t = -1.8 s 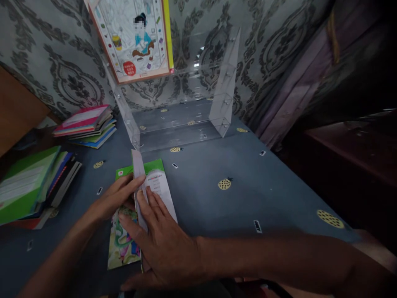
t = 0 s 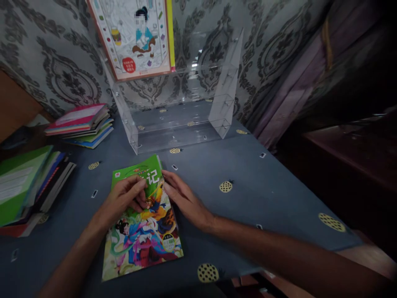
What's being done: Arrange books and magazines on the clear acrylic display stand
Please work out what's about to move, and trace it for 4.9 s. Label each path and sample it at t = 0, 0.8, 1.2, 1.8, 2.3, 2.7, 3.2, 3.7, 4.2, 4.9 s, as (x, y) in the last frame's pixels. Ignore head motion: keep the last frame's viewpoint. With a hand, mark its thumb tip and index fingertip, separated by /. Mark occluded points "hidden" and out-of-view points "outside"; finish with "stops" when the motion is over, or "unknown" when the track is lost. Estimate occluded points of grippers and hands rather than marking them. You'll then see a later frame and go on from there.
green Journey to the West picture book: (141, 217) (142, 218) (143, 213) (139, 213) (137, 214) (136, 219) (139, 204) (126, 205) (131, 210) (133, 210)
left hand: (149, 179)/(145, 190) (131, 177)/(137, 174) (126, 174)/(130, 169) (124, 173)/(128, 169) (110, 187)/(109, 178) (113, 208)/(118, 199) (117, 189)/(125, 181) (111, 175)/(113, 177) (127, 176)/(129, 165) (119, 177)/(118, 162)
right hand: (161, 184)/(155, 171) (129, 196)/(133, 171) (144, 184)/(152, 163) (149, 227)/(156, 189) (147, 225)/(156, 189) (147, 224)/(155, 188) (153, 187)/(161, 167) (144, 186)/(145, 185) (137, 192)/(141, 191) (121, 176)/(116, 165)

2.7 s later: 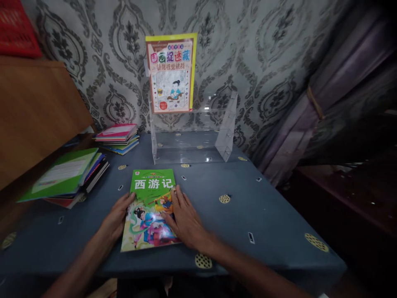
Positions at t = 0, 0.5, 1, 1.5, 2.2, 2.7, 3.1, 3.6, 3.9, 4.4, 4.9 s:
green Journey to the West picture book: (151, 209) (155, 198) (147, 195) (147, 202) (147, 206) (150, 192) (154, 191) (155, 191) (155, 192) (145, 201) (144, 199)
left hand: (137, 196)/(141, 191) (142, 183)/(146, 180) (139, 172)/(139, 175) (148, 177)/(149, 170) (141, 177)/(141, 167) (141, 177)/(142, 168) (141, 177)/(142, 168) (142, 177)/(143, 168) (142, 177)/(143, 168) (139, 175)/(139, 168) (135, 175)/(137, 169)
right hand: (160, 213)/(168, 189) (169, 185)/(174, 175) (165, 180)/(162, 184) (158, 185)/(158, 188) (143, 177)/(140, 168) (158, 181)/(156, 171) (166, 187)/(164, 175) (164, 201)/(152, 193) unknown

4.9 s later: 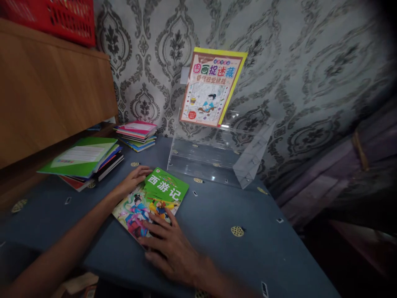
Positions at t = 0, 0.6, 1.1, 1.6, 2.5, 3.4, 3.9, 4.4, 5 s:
green Journey to the West picture book: (152, 204) (153, 207) (153, 216) (154, 212) (167, 194) (167, 197) (160, 208) (170, 212) (165, 213)
right hand: (144, 255)/(134, 243) (168, 214)/(162, 203) (169, 217)/(162, 204) (173, 205)/(185, 185) (180, 206)/(175, 192) (184, 207)/(176, 193) (185, 199)/(180, 189) (186, 189)/(175, 191) (184, 194)/(178, 192)

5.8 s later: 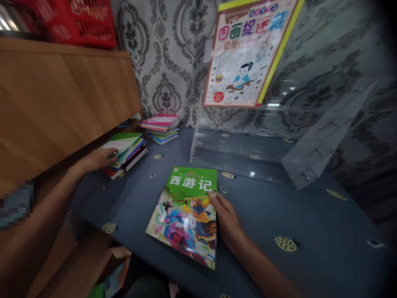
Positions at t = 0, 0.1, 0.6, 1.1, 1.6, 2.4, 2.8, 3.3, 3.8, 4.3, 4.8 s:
thin green book with white panel: (119, 146) (119, 144) (114, 145) (114, 147) (118, 142) (115, 146) (114, 149) (117, 148) (112, 140) (108, 131) (111, 136)
left hand: (118, 158)/(118, 152) (115, 153)/(117, 149) (111, 147)/(117, 143) (125, 162)/(123, 155) (115, 150)/(119, 145) (114, 149)/(119, 141) (117, 154)/(120, 147) (106, 165)/(112, 155) unknown

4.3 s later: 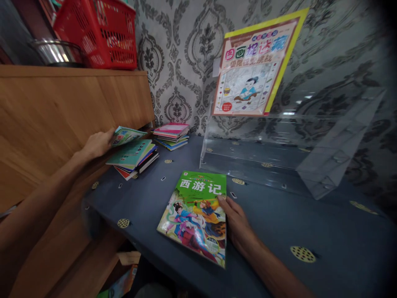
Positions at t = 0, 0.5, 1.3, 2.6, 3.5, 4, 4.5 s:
green Journey to the West picture book: (196, 214) (195, 214) (196, 214) (196, 215) (197, 215) (198, 210) (199, 206)
thin green book with white panel: (127, 136) (131, 140) (133, 147) (132, 145) (133, 150) stops
left hand: (115, 138)/(113, 133) (127, 148)/(139, 134) (127, 162)/(130, 158) (115, 161)/(128, 154) (121, 164)/(125, 156) (136, 161)/(130, 154) (134, 162)/(130, 156)

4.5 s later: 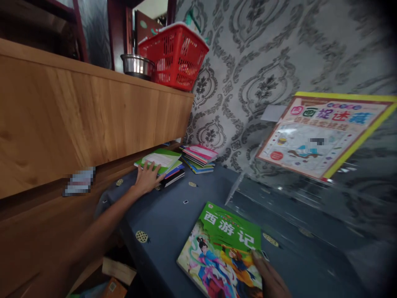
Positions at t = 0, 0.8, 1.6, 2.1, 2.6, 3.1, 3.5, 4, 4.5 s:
green Journey to the West picture book: (223, 252) (222, 253) (182, 183) (171, 163) (171, 167) (175, 166) (192, 181) (221, 200) (269, 184)
left hand: (164, 175)/(160, 166) (197, 217)/(197, 212) (175, 164)/(177, 164) (165, 154)/(163, 156) (159, 158)/(159, 160) (164, 156)/(164, 158) (180, 164)/(185, 170) (206, 182)/(207, 182) unknown
right hand: (247, 251)/(241, 248) (256, 251)/(249, 246) (202, 181)/(200, 180) (187, 154)/(184, 154) (183, 167)/(182, 162) (188, 165)/(190, 163) (213, 179)/(209, 177) (257, 202)/(242, 194) (306, 199)/(289, 183)

